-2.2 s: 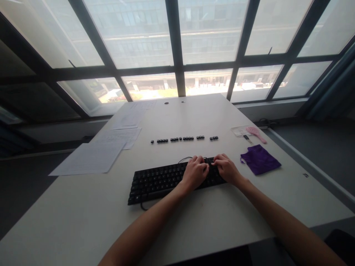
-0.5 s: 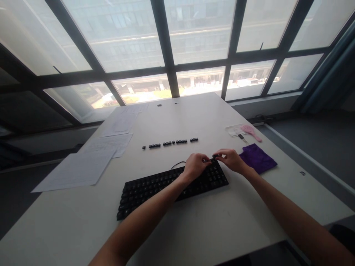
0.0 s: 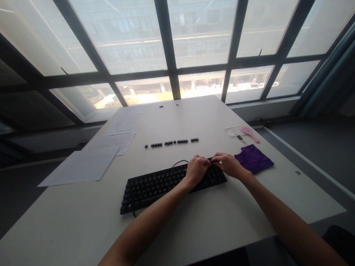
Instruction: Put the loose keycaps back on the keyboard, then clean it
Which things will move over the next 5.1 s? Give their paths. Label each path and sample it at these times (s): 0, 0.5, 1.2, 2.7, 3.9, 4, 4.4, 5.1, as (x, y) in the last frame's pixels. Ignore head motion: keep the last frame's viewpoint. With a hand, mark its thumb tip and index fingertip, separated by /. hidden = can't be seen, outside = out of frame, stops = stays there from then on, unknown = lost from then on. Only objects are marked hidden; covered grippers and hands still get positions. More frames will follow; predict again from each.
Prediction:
left hand: (210, 164)/(212, 164) (211, 167)/(214, 163) (211, 168)/(213, 166) (212, 168)/(211, 169) (211, 168)/(211, 169) (211, 168)/(211, 169) (212, 168)/(211, 170) (198, 162)/(200, 161)
right hand: (215, 162)/(210, 163) (216, 162)/(210, 165) (218, 162)/(215, 163) (221, 162)/(216, 166) (216, 163)/(213, 162) (216, 163)/(213, 163) (217, 164)/(213, 166) (228, 162)/(219, 158)

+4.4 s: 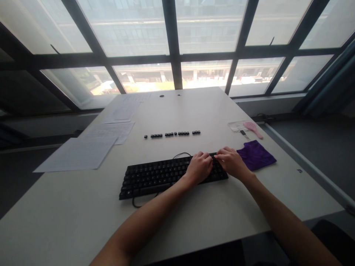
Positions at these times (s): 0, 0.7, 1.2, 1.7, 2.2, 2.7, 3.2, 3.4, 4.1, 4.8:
black keycap: (146, 137) (146, 137) (146, 137) (146, 137) (141, 142) (126, 170) (125, 174) (124, 175) hidden hidden
black keycap: (152, 136) (152, 136) (152, 136) (152, 136) (149, 139) (138, 168) (138, 171) (137, 171) hidden hidden
left hand: (213, 162)/(211, 164) (199, 155)/(202, 155) (142, 151)/(144, 151) (145, 139)/(146, 135) (142, 143)/(143, 142) (128, 171)/(130, 169) (127, 174)/(130, 173) (126, 175)/(129, 174) (125, 178)/(134, 178) (127, 160)/(131, 157)
right hand: (218, 159)/(214, 161) (230, 157)/(221, 153) (198, 154)/(191, 154) (157, 139)/(157, 137) (148, 139)/(148, 141) (140, 167)/(137, 168) (140, 169)/(135, 172) (139, 170)/(135, 173) (137, 172)/(137, 177) (147, 161)/(144, 159)

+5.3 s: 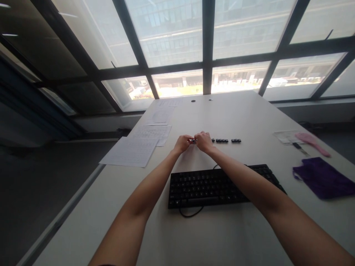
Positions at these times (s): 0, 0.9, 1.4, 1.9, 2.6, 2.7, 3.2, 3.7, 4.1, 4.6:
black keycap: (191, 140) (185, 174) hidden hidden hidden hidden hidden hidden hidden hidden
black keycap: (194, 140) (190, 173) hidden hidden hidden hidden hidden hidden hidden hidden
left hand: (192, 142)/(195, 140) (184, 174)/(188, 174) (185, 175)/(189, 175) (187, 180)/(191, 173) (185, 184)/(190, 172) (184, 185)/(190, 172) (186, 184)/(191, 174) (188, 181)/(192, 171) (189, 180)/(191, 167) (187, 174)/(188, 165)
right hand: (196, 140)/(195, 141) (191, 173)/(189, 175) (190, 173)/(189, 177) (189, 179)/(186, 177) (189, 181)/(185, 176) (189, 181)/(185, 176) (189, 181)/(185, 177) (191, 180)/(186, 176) (192, 180)/(187, 170) (193, 178)/(189, 170)

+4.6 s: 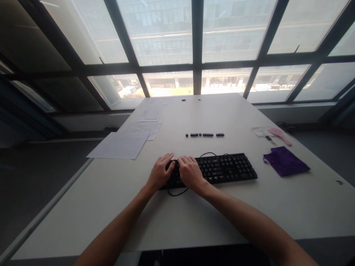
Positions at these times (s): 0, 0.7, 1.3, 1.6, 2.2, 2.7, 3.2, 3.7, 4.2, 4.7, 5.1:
black keyboard: (207, 171) (206, 171) (205, 170) (206, 170) (204, 170) (204, 171) (207, 171) (219, 161) stops
black keycap: (192, 135) (192, 135) (192, 135) (192, 135) (192, 135) (192, 135) (192, 135) (192, 135) (190, 135) (196, 131) (202, 143)
left hand: (174, 163)/(176, 155) (162, 159)/(172, 158) (161, 161)/(170, 159) (158, 162)/(167, 159) (159, 163)/(166, 159) (162, 163)/(169, 159) (168, 163)/(171, 156) (181, 150)/(180, 142) (186, 134)/(187, 133) stops
right hand: (180, 166)/(176, 160) (183, 172)/(182, 163) (192, 173)/(185, 169) (190, 175)/(182, 171) (189, 174)/(181, 170) (188, 173)/(181, 171) (186, 172)/(183, 164) (198, 160)/(195, 154) (191, 135)/(189, 134) (195, 133)/(194, 131) (202, 143)/(201, 141)

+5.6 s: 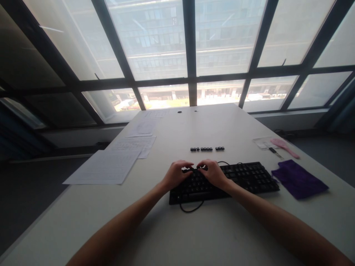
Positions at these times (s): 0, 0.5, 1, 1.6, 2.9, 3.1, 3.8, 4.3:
black keycap: (192, 149) (192, 149) (192, 149) (192, 149) (191, 149) (191, 152) (204, 169) hidden
black keycap: (195, 149) (195, 149) (195, 149) (195, 149) (194, 149) (196, 150) (207, 167) hidden
left hand: (191, 172)/(195, 166) (194, 172)/(196, 169) (193, 171)/(197, 171) (194, 173)/(199, 173) (190, 150)/(194, 149) (192, 152)/(193, 151) (205, 169)/(206, 169) (206, 171)/(208, 173)
right hand: (199, 169)/(196, 168) (199, 169)/(197, 168) (200, 169)/(197, 171) (205, 171)/(198, 174) (194, 148)/(193, 150) (196, 149)/(195, 150) (209, 168)/(207, 169) (208, 169)/(207, 172)

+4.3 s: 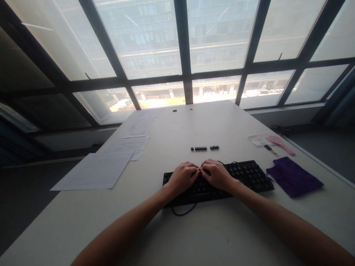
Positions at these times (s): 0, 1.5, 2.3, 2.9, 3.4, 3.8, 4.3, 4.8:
black keyboard: (218, 183) (217, 183) (207, 185) stops
black keycap: (192, 149) (192, 149) (192, 149) (192, 156) (199, 169) (198, 169) hidden hidden
black keycap: (196, 149) (196, 149) (196, 149) (198, 155) (203, 168) (203, 169) hidden hidden
left hand: (200, 172)/(201, 174) (200, 175)/(200, 175) (190, 151)/(190, 147) (193, 156)/(194, 156) (198, 170)/(201, 170) (199, 171)/(202, 172) (201, 174)/(203, 174) (201, 177)/(205, 173)
right hand: (201, 170)/(201, 173) (202, 171)/(202, 175) (199, 148)/(197, 146) (197, 156)/(196, 158) (205, 168)/(203, 170) (204, 168)/(202, 172) (202, 172)/(202, 175) (202, 174)/(199, 173)

